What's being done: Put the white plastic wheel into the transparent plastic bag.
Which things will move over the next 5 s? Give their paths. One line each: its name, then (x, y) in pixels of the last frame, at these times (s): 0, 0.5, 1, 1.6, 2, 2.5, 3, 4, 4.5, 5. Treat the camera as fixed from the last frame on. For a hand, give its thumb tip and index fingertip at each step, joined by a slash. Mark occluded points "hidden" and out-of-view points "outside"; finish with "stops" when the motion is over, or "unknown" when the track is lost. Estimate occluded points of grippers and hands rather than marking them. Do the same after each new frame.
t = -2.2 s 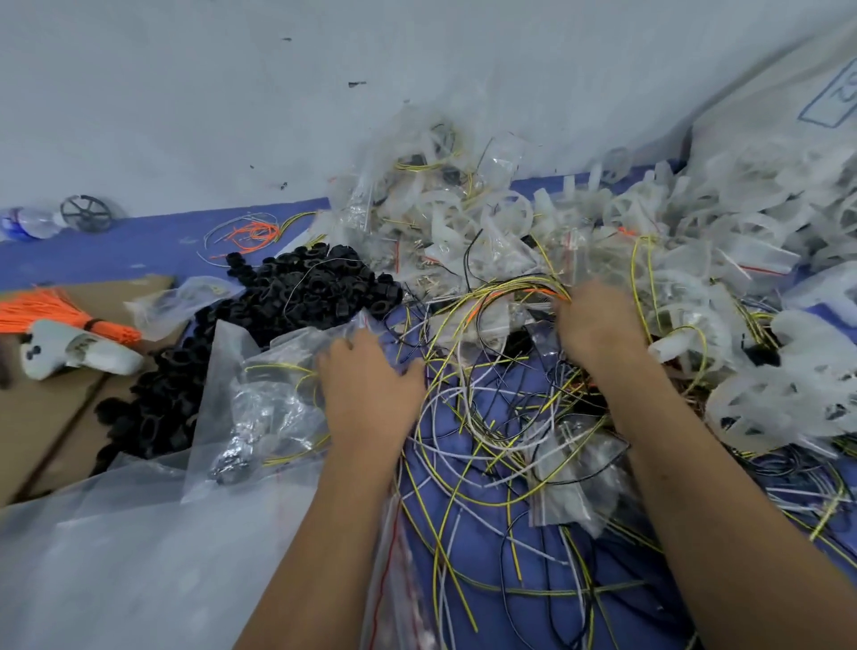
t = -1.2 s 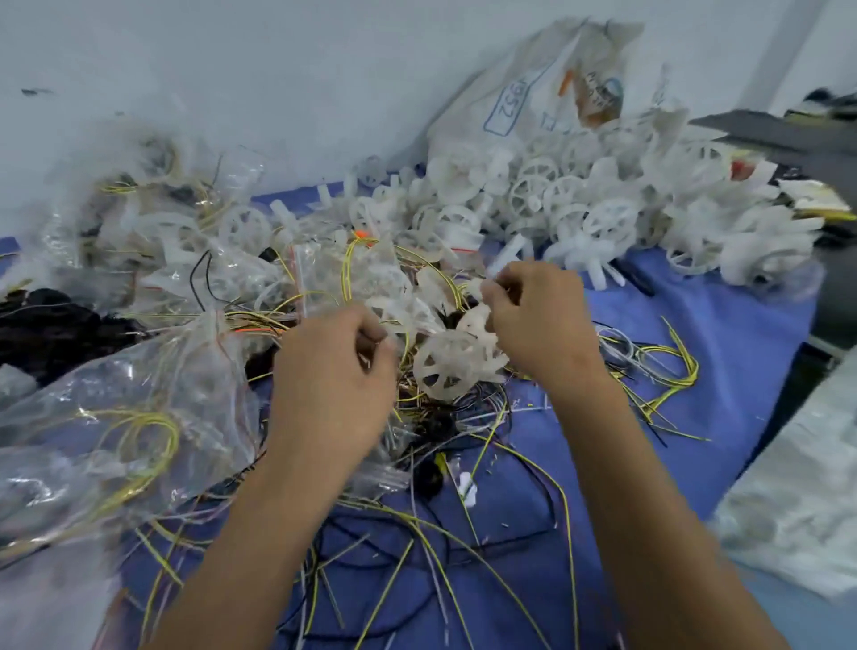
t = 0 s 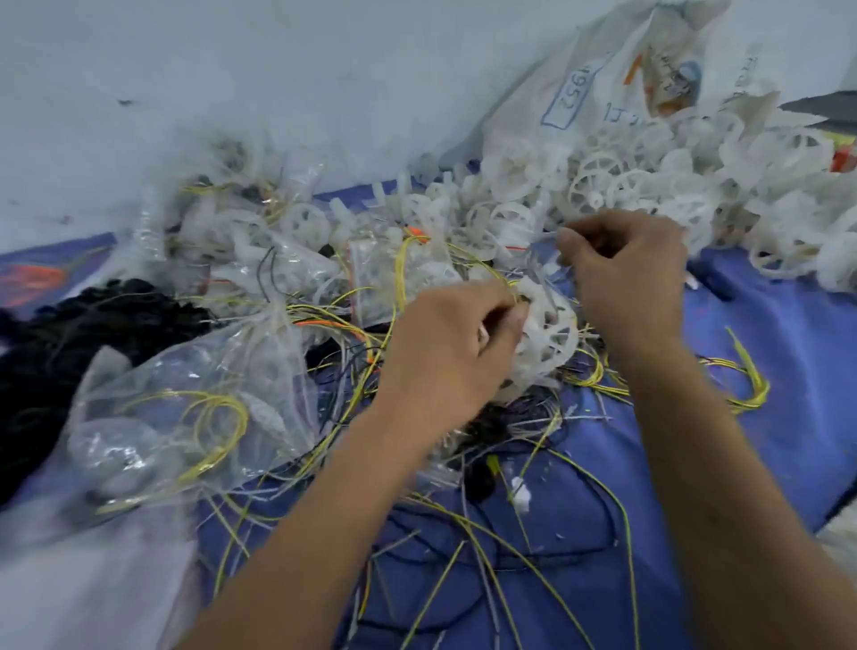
transparent zip bag with red seal: (194, 409) (114, 443) (134, 443) (86, 459) (136, 447) (135, 444) (136, 446) (135, 448) (116, 444) (196, 409)
coiled white cable: hidden (223, 298) (231, 307) (241, 316) (208, 357) (206, 370) (201, 402) (150, 431) hidden hidden
left hand: (517, 302)/(499, 330) (297, 365)/(253, 382) (307, 380)/(280, 382) (236, 382)/(217, 403) (195, 358)/(183, 381) (174, 345)/(154, 379) (178, 339)/(162, 370) (170, 329)/(161, 360) (245, 327)/(238, 362) (558, 328)/(539, 357)
right hand: (564, 228)/(559, 234) (270, 271)/(264, 273) (273, 283)/(267, 285) (282, 294)/(275, 292) (239, 333)/(243, 338) (240, 328)/(236, 337) (229, 380)/(232, 385) (188, 416)/(184, 411) (275, 360)/(262, 368) (565, 331)/(552, 336)

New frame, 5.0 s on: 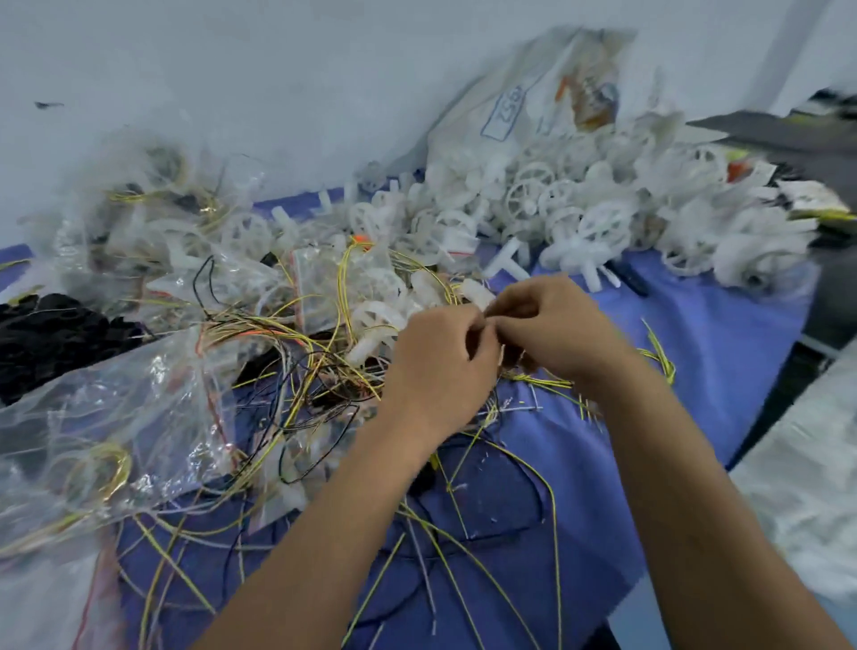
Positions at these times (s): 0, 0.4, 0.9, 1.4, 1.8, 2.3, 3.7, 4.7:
transparent zip bag with red seal: (114, 436) (114, 436) (114, 436) (114, 436) (114, 436) (114, 436) (54, 456) (124, 453)
coiled black cable: hidden (550, 319) (548, 323) (537, 305) (485, 313) (463, 261) (155, 276) (151, 348)
left hand: (490, 326)/(472, 353) (497, 331)/(508, 317) (494, 323)/(497, 315) (515, 303)/(528, 282) (460, 316)/(463, 313) (468, 331)/(457, 315) (158, 314)/(145, 330) (125, 365)/(111, 382)
right hand: (499, 328)/(486, 333) (554, 356)/(566, 357) (574, 321)/(559, 315) (541, 285)/(519, 274) (519, 294)/(499, 289) (477, 262)/(467, 271) (200, 268)/(210, 263) (180, 319)/(173, 319)

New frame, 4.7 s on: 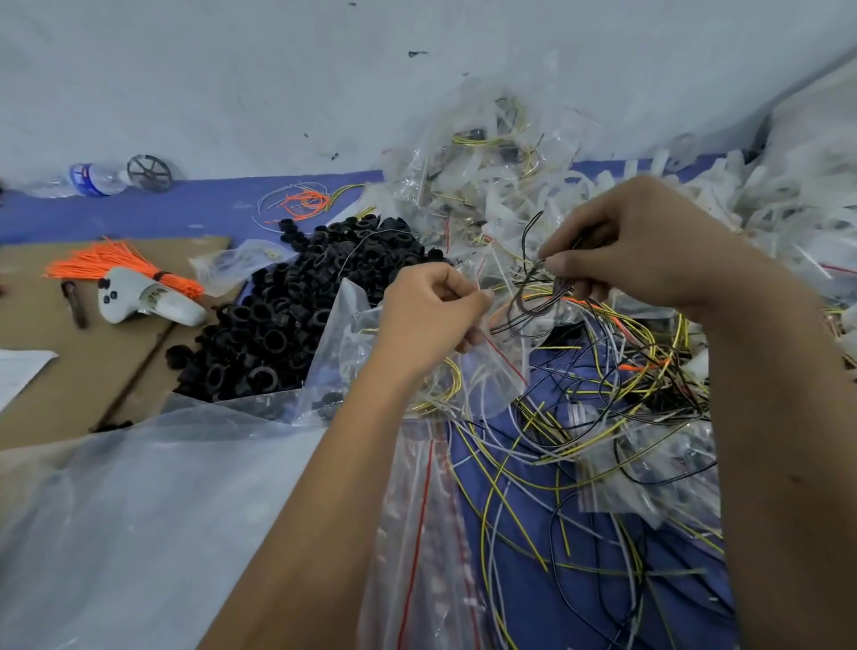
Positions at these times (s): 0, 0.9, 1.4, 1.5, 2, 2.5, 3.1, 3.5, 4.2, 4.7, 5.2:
transparent zip bag with red seal: (435, 369) (427, 345) (427, 352) (451, 353) (393, 357) (387, 359) (381, 354) (385, 353) (392, 346) (393, 350) (447, 357)
white plastic spoked wheel: (736, 342) (736, 342) (736, 342) (736, 342) (736, 342) (741, 275) (513, 254) (499, 276) (416, 325) (417, 329) (480, 353)
left hand: (482, 295)/(470, 307) (389, 242)/(406, 271) (415, 257)/(416, 293) (461, 258)/(452, 294) (550, 325)/(504, 330) (504, 332)/(504, 337) (466, 296)/(473, 320) (491, 279)/(489, 302) (515, 266)/(510, 290) (512, 274)/(513, 293) (616, 342)/(618, 354)
right hand: (553, 266)/(549, 265) (478, 325)/(453, 303) (498, 337)/(473, 345) (514, 324)/(493, 331) (742, 300)/(734, 293) (748, 255)/(731, 234) (540, 251)/(547, 229) (504, 295)/(513, 280) (506, 312)/(504, 321) (515, 323)/(494, 328) (721, 284)/(713, 294)

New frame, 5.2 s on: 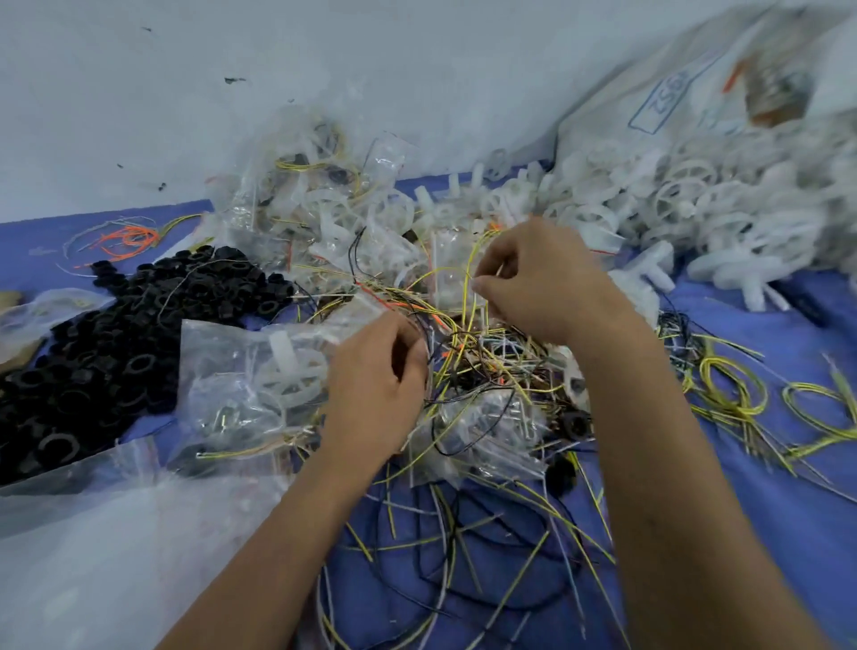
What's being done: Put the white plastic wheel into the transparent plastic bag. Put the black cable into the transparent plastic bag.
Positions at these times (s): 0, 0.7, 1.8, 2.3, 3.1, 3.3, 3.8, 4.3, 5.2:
transparent zip bag with red seal: (274, 382) (277, 389) (221, 393) (213, 395) (215, 384) (220, 385) (293, 356) (288, 356) (317, 358)
white plastic spoked wheel: (292, 373) (297, 374) (215, 401) (196, 413) (205, 396) (208, 401) (241, 404) (267, 413) (304, 404)
white plastic spoked wheel: (578, 382) (598, 381) (335, 270) (298, 305) (233, 365) (239, 359) (254, 380) (284, 361) (316, 338)
left hand: (417, 340)/(417, 350) (415, 361)/(418, 369) (309, 316)/(303, 312) (326, 296)/(320, 301) (319, 291)/(315, 298) (343, 292)/(340, 298) (261, 280)/(272, 325) (281, 312)/(236, 355) (265, 260)/(293, 275)
right hand: (478, 279)/(476, 288) (566, 359)/(531, 345) (364, 262)/(362, 263) (339, 305)/(337, 299) (340, 327)/(320, 333) (350, 339)/(321, 354) (327, 262)/(313, 304) (339, 271)/(334, 290) (295, 254)/(308, 296)

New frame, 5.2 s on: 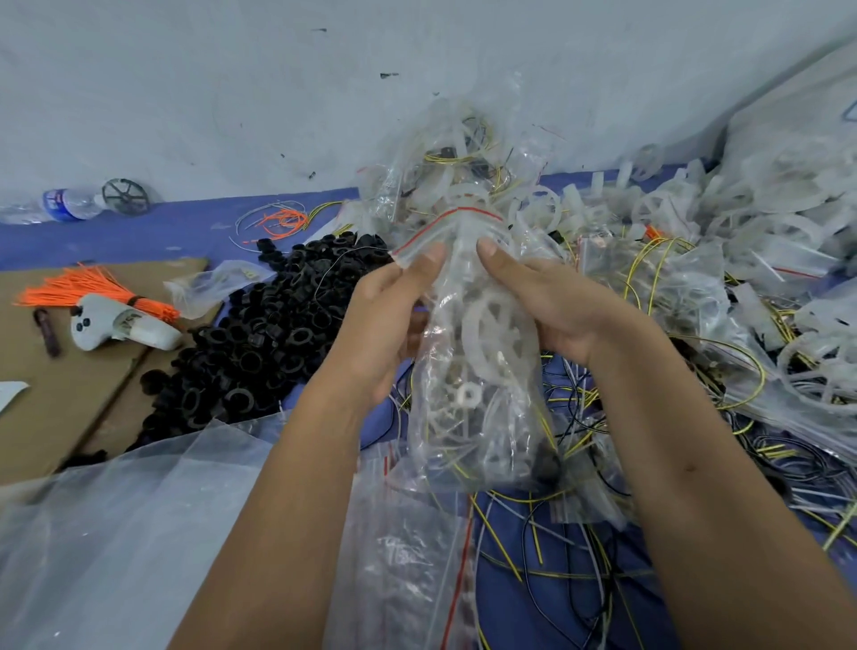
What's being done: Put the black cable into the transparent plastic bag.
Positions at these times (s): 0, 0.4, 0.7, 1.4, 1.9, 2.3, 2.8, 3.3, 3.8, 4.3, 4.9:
transparent zip bag with red seal: (471, 355) (501, 430) (488, 419) (486, 386) (493, 401) (497, 407) (495, 424) (466, 423) (466, 423) (467, 404) (466, 403)
white plastic spoked wheel: (458, 399) (481, 450) (474, 440) (461, 420) (462, 438) (468, 428) (459, 452) (443, 451) (440, 451) (437, 435) (441, 437)
white plastic spoked wheel: (498, 338) (511, 380) (505, 379) (501, 363) (506, 387) (518, 385) (512, 401) (495, 405) (493, 401) (481, 382) (483, 385)
left hand: (443, 251)/(458, 268) (423, 312)/(424, 324) (412, 310)/(397, 318) (419, 314)/(453, 324) (431, 295)/(458, 334) (470, 298)/(472, 331) (461, 412)/(476, 397) (400, 314)/(409, 323) (384, 315)/(404, 336) (445, 287)/(445, 285) (425, 317)/(413, 323)
right hand: (470, 247)/(462, 290) (471, 330)/(481, 348) (487, 281)/(488, 315) (517, 250)/(511, 272) (509, 202)/(472, 280) (491, 308)/(489, 311) (485, 294)/(494, 314) (483, 297)/(497, 320) (507, 296)/(513, 304) (444, 268)/(451, 272) (477, 272)/(478, 284)

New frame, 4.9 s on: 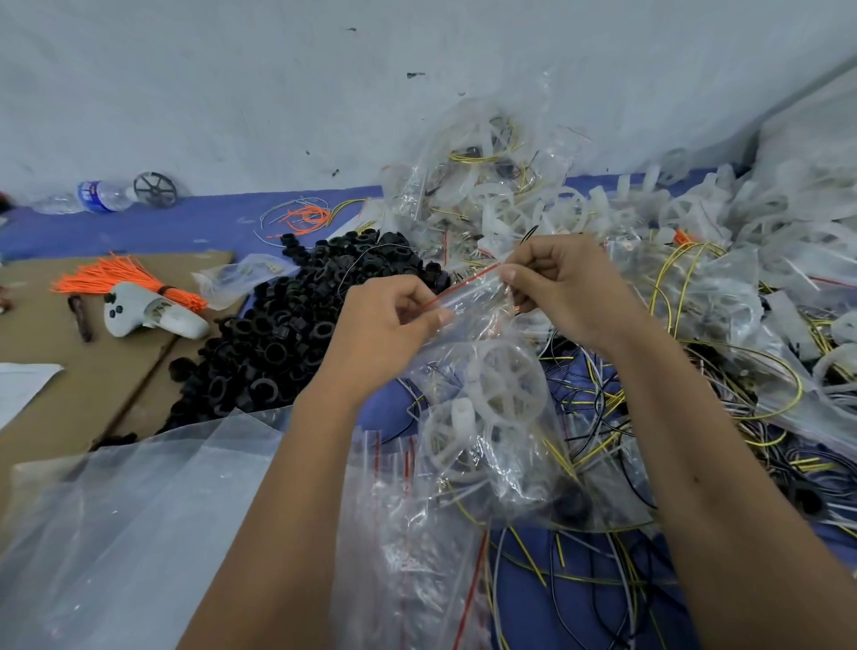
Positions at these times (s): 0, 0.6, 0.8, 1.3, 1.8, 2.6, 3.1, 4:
left hand: (450, 315)/(437, 321) (434, 309)/(426, 315) (461, 299)/(461, 311) (465, 318)/(458, 318) (462, 305)/(461, 311) (456, 313)/(450, 319) (452, 313)/(448, 318) (445, 317)/(442, 325)
right hand: (503, 271)/(505, 283) (489, 274)/(492, 289) (474, 284)/(473, 290) (476, 294)/(472, 295) (474, 300)/(472, 300) (485, 291)/(485, 297) (480, 297)/(482, 303) (478, 299)/(476, 298)

